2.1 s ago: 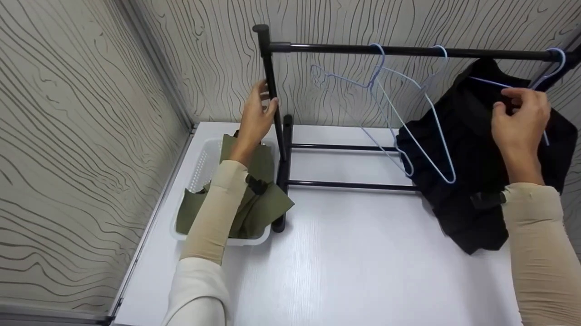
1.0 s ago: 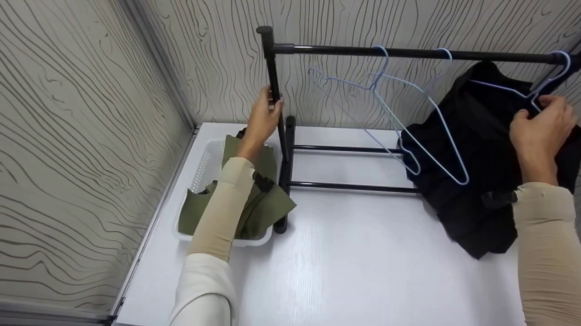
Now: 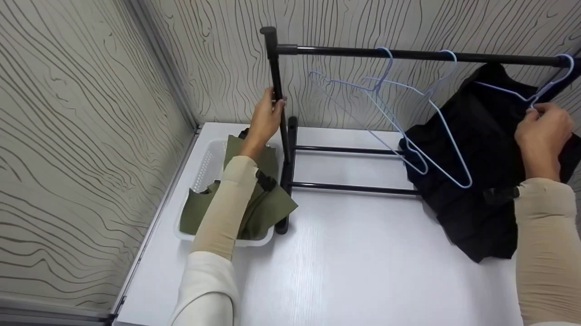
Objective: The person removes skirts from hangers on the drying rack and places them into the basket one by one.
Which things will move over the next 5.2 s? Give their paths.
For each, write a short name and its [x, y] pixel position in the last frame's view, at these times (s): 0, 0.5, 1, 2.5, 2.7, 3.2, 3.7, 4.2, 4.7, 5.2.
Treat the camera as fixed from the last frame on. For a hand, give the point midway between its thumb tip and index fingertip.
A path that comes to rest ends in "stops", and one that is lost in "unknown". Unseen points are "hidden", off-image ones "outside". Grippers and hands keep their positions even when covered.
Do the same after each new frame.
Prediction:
light blue wire hanger: [527, 101] [524, 100] [525, 100] [531, 91] [530, 91] [533, 93] [537, 96] [538, 98] [539, 100] [540, 105]
right hand: [544, 115] [542, 116] [542, 115] [551, 105] [547, 104] [544, 103] [553, 105] [559, 106] [563, 108] [568, 112]

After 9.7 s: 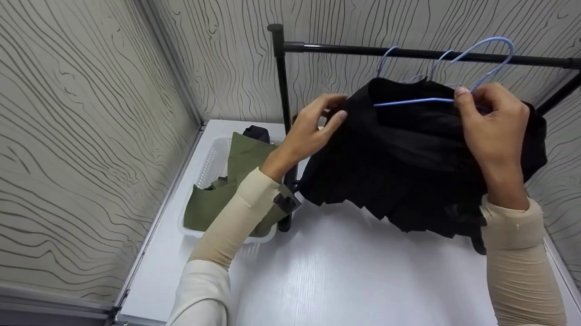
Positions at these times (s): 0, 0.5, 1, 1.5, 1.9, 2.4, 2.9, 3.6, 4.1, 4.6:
black pleated skirt: [421, 158] [409, 157] [400, 158] [393, 156] [391, 158] [390, 157] [388, 159] [381, 165] [378, 164] [360, 162]
light blue wire hanger: [456, 101] [442, 102] [432, 103] [429, 105] [429, 105] [429, 104] [425, 105] [420, 107] [423, 105] [414, 105]
left hand: [352, 115] [351, 117] [340, 120] [331, 122] [325, 123] [321, 125] [325, 123] [315, 120] [307, 121] [301, 117]
right hand: [467, 107] [452, 108] [445, 109] [443, 111] [443, 111] [444, 111] [438, 111] [436, 113] [439, 110] [436, 107]

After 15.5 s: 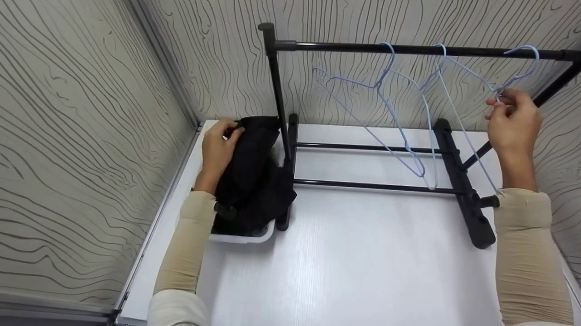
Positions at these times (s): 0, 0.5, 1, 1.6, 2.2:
left hand: [248, 135] [253, 153] [257, 166] [259, 173] unknown

